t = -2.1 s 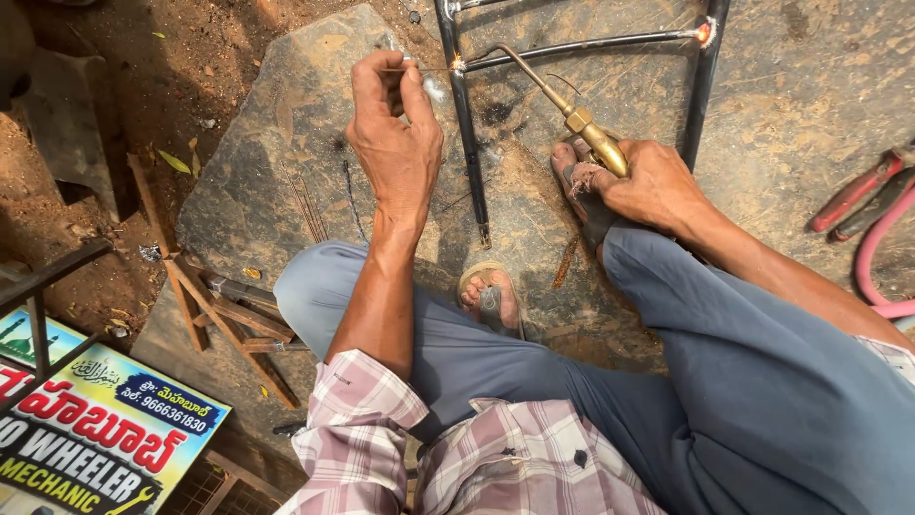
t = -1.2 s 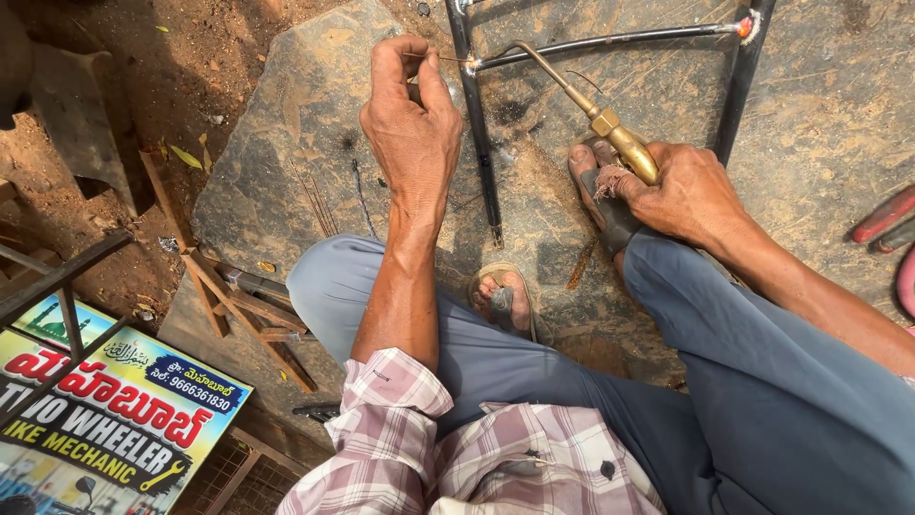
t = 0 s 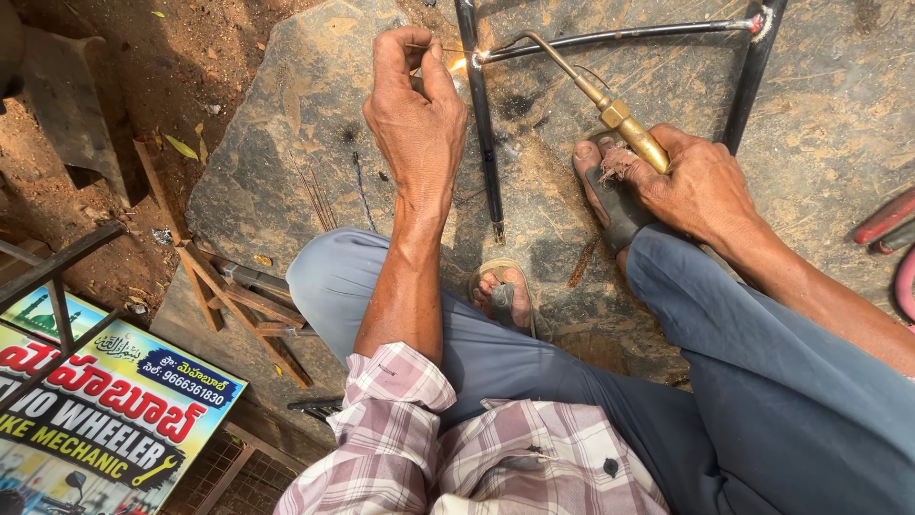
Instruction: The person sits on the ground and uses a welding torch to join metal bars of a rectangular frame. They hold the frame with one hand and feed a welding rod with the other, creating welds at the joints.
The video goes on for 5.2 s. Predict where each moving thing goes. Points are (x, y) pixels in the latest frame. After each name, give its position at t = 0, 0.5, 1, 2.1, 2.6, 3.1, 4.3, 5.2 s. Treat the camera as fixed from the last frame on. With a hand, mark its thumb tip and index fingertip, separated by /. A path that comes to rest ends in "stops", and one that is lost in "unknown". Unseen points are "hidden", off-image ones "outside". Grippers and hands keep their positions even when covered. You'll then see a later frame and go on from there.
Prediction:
thin welding rod: (452, 50) (455, 50) (454, 50) (456, 52) (459, 50) (457, 51) (462, 50) (424, 126)
left hand: (433, 50)/(431, 40) (434, 51)/(432, 41) (435, 52)/(434, 42) (431, 54)/(430, 44) (439, 51)/(437, 41) (437, 49)/(436, 42) (443, 53)/(439, 46) (429, 129)/(416, 127)

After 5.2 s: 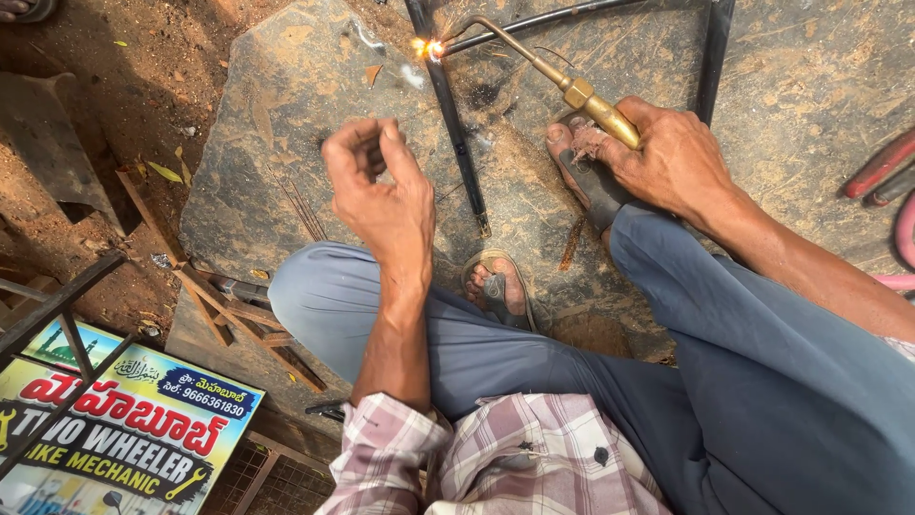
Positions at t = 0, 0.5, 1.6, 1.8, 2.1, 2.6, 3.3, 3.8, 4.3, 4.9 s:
thin welding rod: (386, 129) (418, 96) (424, 88) (427, 87) stops
left hand: (391, 131)/(379, 131) (413, 128)/(411, 125) (420, 120)/(420, 120) (422, 120)/(422, 120) (423, 120)/(421, 120) (424, 119)/(422, 116) (426, 116)/(426, 116) stops
right hand: (596, 144)/(614, 139) (594, 139)/(614, 117) (590, 139)/(615, 121) (595, 140)/(616, 122) (595, 140)/(617, 123) (590, 139)/(617, 124) (592, 138)/(619, 122) (584, 140)/(614, 127) stops

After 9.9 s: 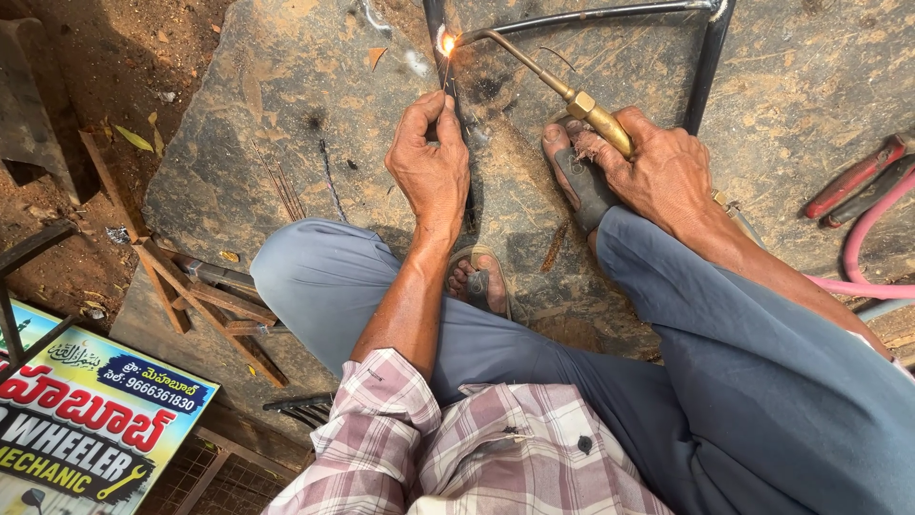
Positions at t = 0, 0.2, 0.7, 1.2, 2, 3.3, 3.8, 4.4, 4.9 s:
brass welding torch: (580, 104) (581, 105) (591, 101) (597, 101) (587, 104) (585, 102) (584, 101) (583, 102) (602, 99)
thin welding rod: (446, 74) (446, 74) (446, 75) (449, 75) (449, 75) (448, 71) (449, 73) (448, 73) (437, 101)
left hand: (449, 108)/(449, 102) (448, 108)/(449, 102) (448, 106)/(443, 102) (459, 112)/(459, 112) (460, 106)/(459, 107) (458, 103)/(459, 106) (457, 102)/(459, 106) (459, 102)/(461, 105) (431, 107)/(412, 90)
right hand: (583, 144)/(606, 134) (582, 145)/(606, 133) (598, 140)/(619, 130) (596, 139)/(626, 132) (590, 142)/(617, 134) (584, 139)/(614, 140) (589, 140)/(615, 134) (585, 143)/(615, 140) (599, 139)/(623, 132)

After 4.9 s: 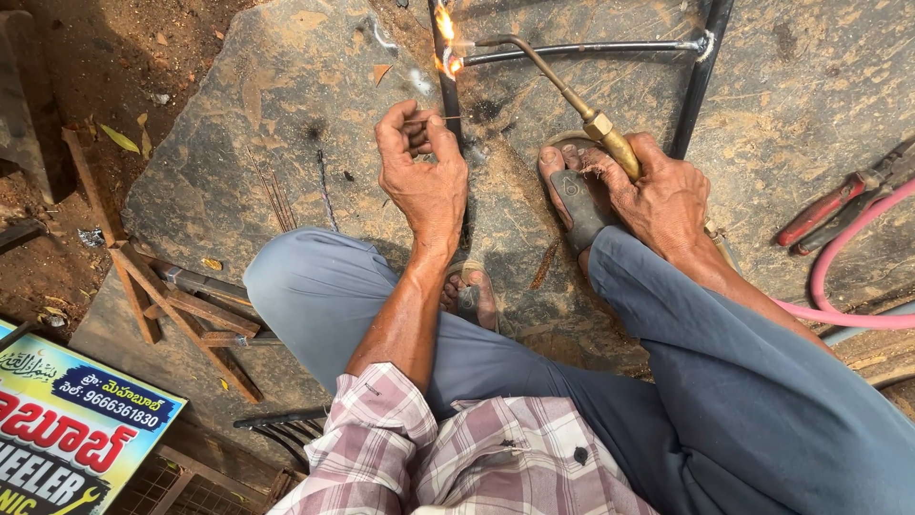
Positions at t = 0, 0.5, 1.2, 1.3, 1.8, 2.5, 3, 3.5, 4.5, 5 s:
brass welding torch: (598, 126) (577, 130) (795, 123) (827, 137) outside outside outside (756, 183) (617, 184) (620, 192)
thin welding rod: (442, 119) (434, 127) hidden hidden hidden hidden hidden hidden (468, 172) (481, 161)
black metal frame with crossbars: (579, 49) (579, 49) (576, 36) (569, 35) outside outside outside (532, 66) (510, 104) (510, 104)
left hand: (436, 124)/(418, 107) (424, 133)/(421, 112) (473, 202)/(454, 200) (474, 200)/(460, 203) (504, 175)/(496, 202) (537, 158)/(534, 143) (435, 157)/(427, 143) (390, 186)/(391, 166) (448, 182)/(441, 176) (472, 176)/(467, 169)
right hand: (595, 163)/(616, 158) (578, 163)/(603, 162) (749, 156)/(758, 161) (775, 161)/(789, 183) outside outside (893, 353)/(899, 354) (739, 238)/(745, 237) (632, 229)/(640, 220) (626, 233)/(647, 234)

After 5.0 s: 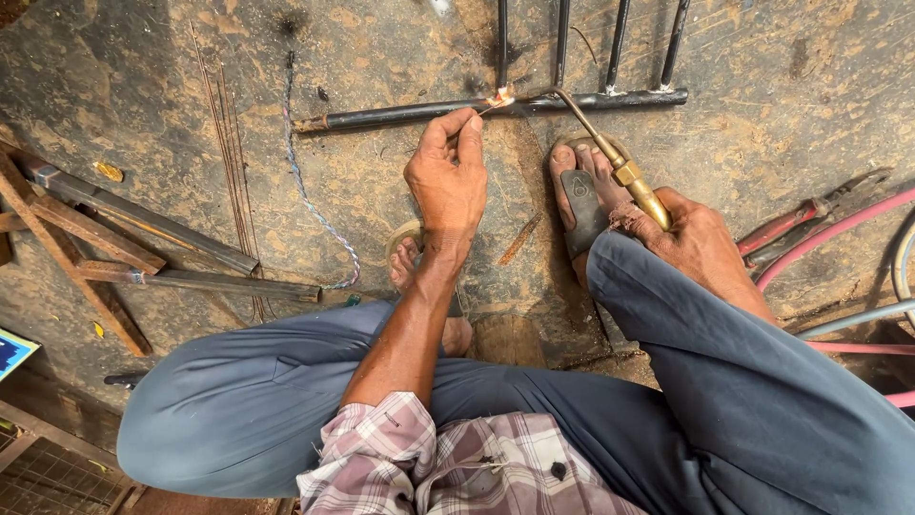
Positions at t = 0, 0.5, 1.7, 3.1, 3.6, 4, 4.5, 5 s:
right hand: (627, 216)/(641, 222) (624, 212)/(635, 210) (624, 213)/(635, 210) (622, 212)/(637, 211) (626, 210)/(642, 202) (626, 208)/(640, 200) (625, 207)/(640, 203) (623, 208)/(642, 207)

